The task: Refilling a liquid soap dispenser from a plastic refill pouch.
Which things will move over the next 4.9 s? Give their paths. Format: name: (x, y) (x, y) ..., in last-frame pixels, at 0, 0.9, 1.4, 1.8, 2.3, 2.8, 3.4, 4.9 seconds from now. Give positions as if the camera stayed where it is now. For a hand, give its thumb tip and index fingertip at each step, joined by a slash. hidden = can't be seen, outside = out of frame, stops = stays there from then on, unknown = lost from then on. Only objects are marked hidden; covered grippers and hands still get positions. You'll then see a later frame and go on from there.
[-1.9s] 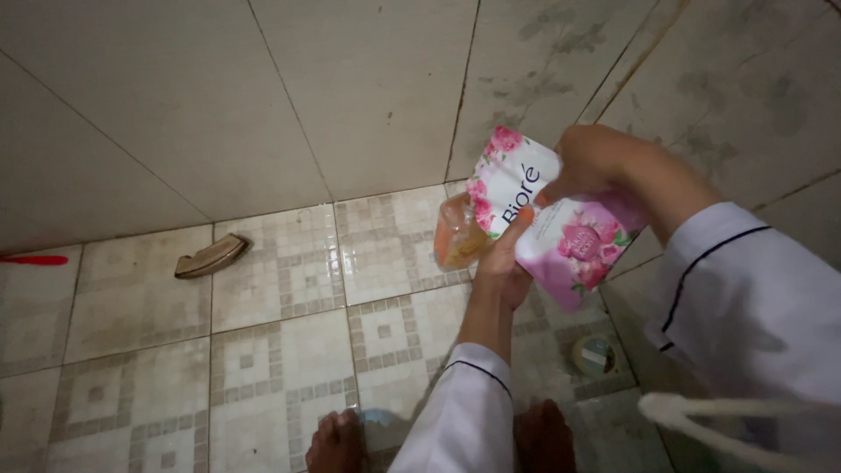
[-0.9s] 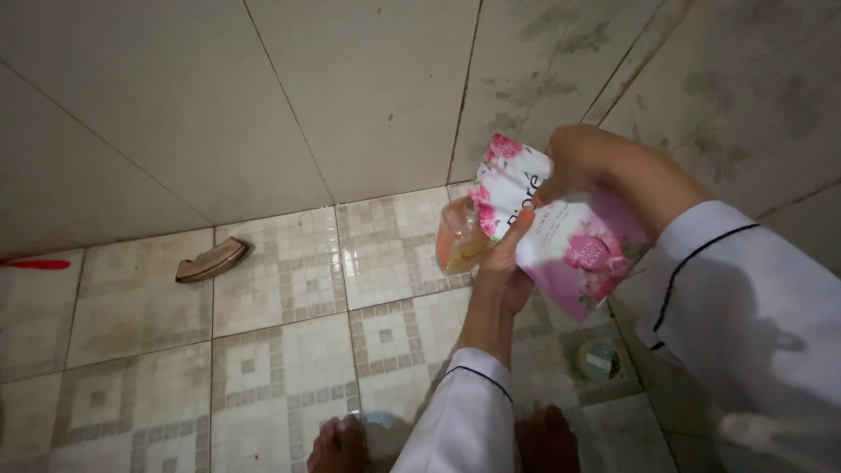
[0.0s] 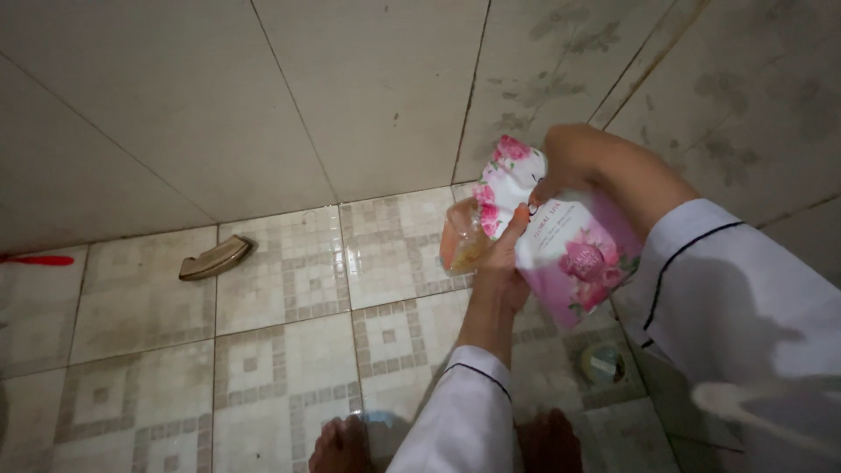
pink and white Biore refill pouch: (555, 233) (552, 233) (555, 241) (549, 242) (550, 242) (551, 243) (554, 242) (563, 259)
right hand: (540, 206)/(566, 183) (531, 194)/(557, 177) (533, 202)/(555, 182) (532, 201)/(549, 179) (525, 195)/(546, 175) (517, 188)/(538, 174) (524, 200)/(538, 173) (540, 224)/(553, 212)

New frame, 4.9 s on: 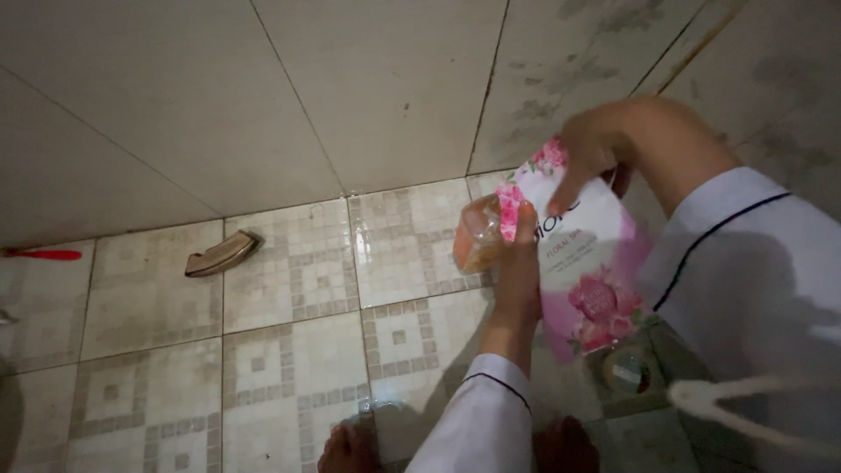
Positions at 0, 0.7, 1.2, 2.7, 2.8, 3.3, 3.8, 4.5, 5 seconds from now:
pink and white Biore refill pouch: (576, 250) (573, 247) (566, 252) (561, 257) (561, 257) (559, 257) (581, 252) (596, 177) (604, 159)
white dispenser pump with tube: hidden hidden hidden hidden hidden hidden hidden (613, 285) (587, 256)
left hand: (521, 207)/(539, 194) (522, 208)/(548, 203) (521, 210)/(549, 201) (524, 211)/(510, 201) (525, 209)/(500, 202) (517, 202)/(505, 200) (525, 204)/(513, 198) (577, 151)/(551, 169) (588, 147)/(578, 156)
right hand: (551, 212)/(566, 199) (537, 192)/(576, 180) (535, 197)/(540, 174) (521, 200)/(520, 180) (522, 199)/(523, 182) (524, 200)/(528, 177) (535, 187)/(549, 164) (587, 209)/(596, 205) (571, 282)/(577, 259)

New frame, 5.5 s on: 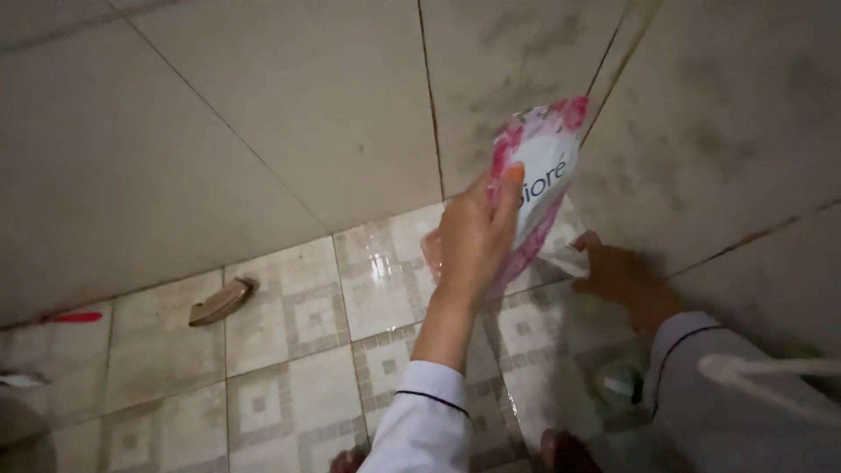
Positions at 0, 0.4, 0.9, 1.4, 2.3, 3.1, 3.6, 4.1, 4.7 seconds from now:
pink and white Biore refill pouch: (539, 187) (463, 182) (293, 214) (308, 226) (339, 200) (299, 178) (311, 158) (316, 152) (325, 151)
white dispenser pump with tube: (573, 263) (623, 224) (433, 375) outside (332, 370) (402, 240) (384, 242) (353, 252) (353, 252)
left hand: (516, 170)/(508, 188) (429, 146)/(425, 171) (226, 153)/(254, 177) (258, 183)/(283, 201) (299, 158)/(312, 179) (249, 134)/(275, 156) (262, 112)/(288, 139) (269, 109)/(293, 132) (282, 108)/(303, 134)
right hand: (575, 288)/(580, 249) (592, 196)/(599, 119) (530, 212)/(502, 145) (544, 220)/(525, 152) (496, 209)/(464, 172) (478, 238)/(476, 158) (453, 236)/(464, 174) (439, 233)/(481, 167) (440, 229)/(504, 158)

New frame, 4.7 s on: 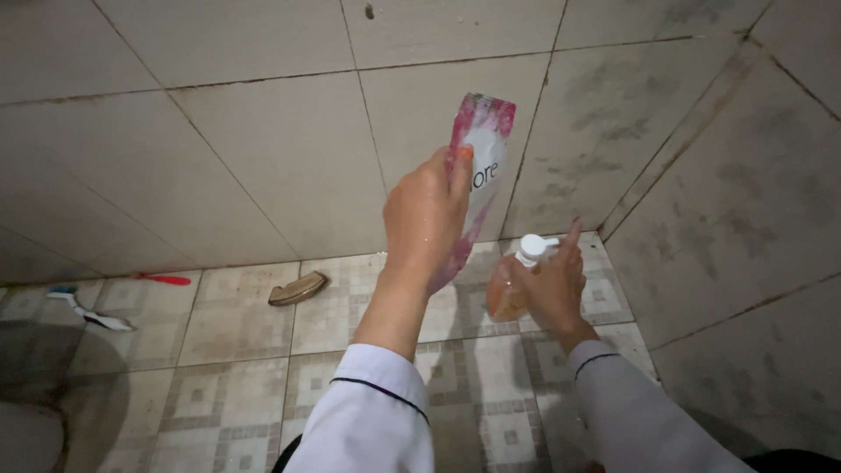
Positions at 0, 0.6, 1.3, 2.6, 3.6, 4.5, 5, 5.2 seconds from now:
pink and white Biore refill pouch: (480, 184) (483, 186) (485, 183) (492, 182) (496, 179) (474, 172) (468, 97) (462, 170)
clear soap dispenser bottle: (509, 290) (508, 292) (507, 296) (504, 295) (503, 294) (602, 307) (586, 347) (586, 347)
white dispenser pump with tube: (531, 250) (528, 251) (532, 261) (526, 259) (526, 258) (646, 269) (663, 283) (663, 283)
left hand: (467, 150)/(461, 169) (468, 150)/(463, 167) (471, 148)/(466, 170) (479, 148)/(472, 172) (483, 146)/(473, 167) (455, 134)/(452, 152) (452, 93)/(451, 83) (478, 138)/(475, 97)
right hand: (511, 266)/(579, 217) (509, 267)/(565, 217) (510, 278)/(552, 219) (506, 274)/(551, 229) (501, 282)/(550, 239) (625, 274)/(687, 266) (542, 92)/(558, 51) (495, 111)/(512, 76)

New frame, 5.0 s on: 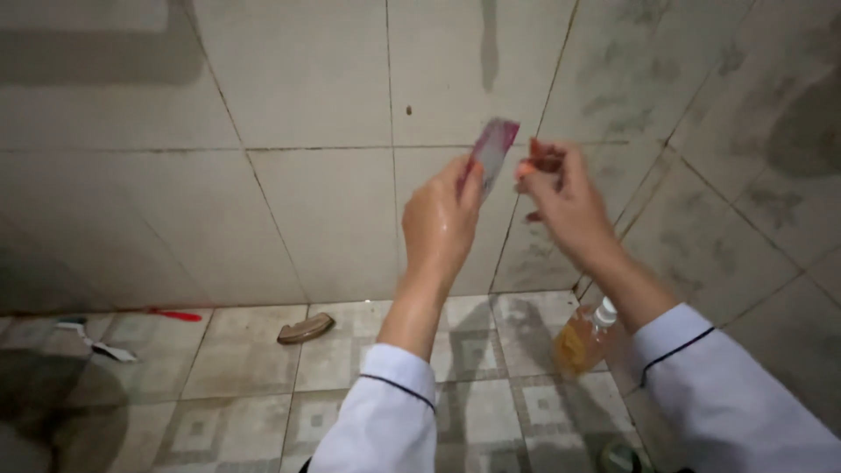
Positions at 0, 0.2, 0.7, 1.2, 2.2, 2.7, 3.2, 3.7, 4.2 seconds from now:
pink and white Biore refill pouch: (488, 168) (479, 218) (464, 236) (463, 243) (459, 254) (454, 255) (452, 257) (447, 263) (441, 277)
left hand: (478, 165)/(475, 159) (494, 195)/(490, 169) (469, 188)/(487, 193) (463, 195)/(484, 202) (445, 207)/(464, 205) (443, 208)/(461, 206) (440, 208)/(459, 206) (439, 212)/(454, 209) (438, 214)/(447, 213)
right hand: (535, 169)/(544, 144) (503, 179)/(513, 157) (488, 193)/(489, 180) (483, 200)/(484, 194) (465, 206)/(460, 198) (459, 210)/(457, 201) (459, 210)/(456, 201) (453, 214)/(451, 202) (447, 221)/(444, 211)

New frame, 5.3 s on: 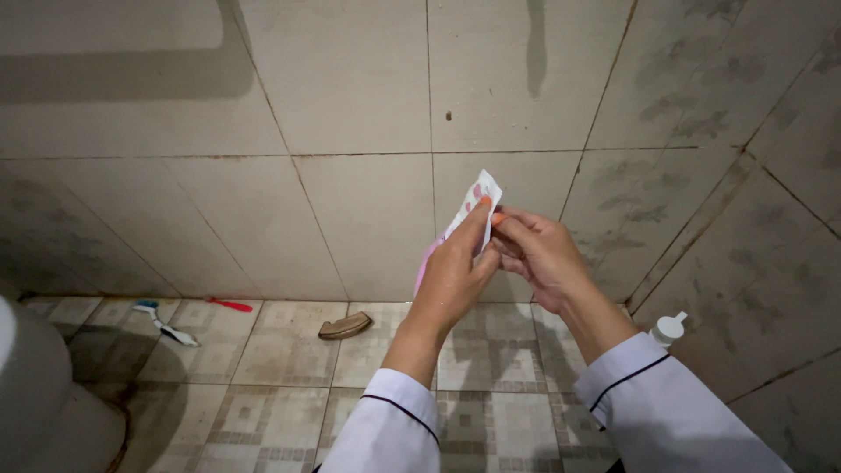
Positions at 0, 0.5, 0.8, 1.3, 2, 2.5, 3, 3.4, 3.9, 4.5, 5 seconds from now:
pink and white Biore refill pouch: (460, 226) (461, 226) (461, 226) (480, 210) (478, 212) (486, 204) (492, 200) (492, 200) (492, 200) (490, 201) (482, 207)
left hand: (494, 247)/(487, 197) (491, 246)/(488, 200) (491, 244)/(489, 201) (482, 232)/(490, 206) stops

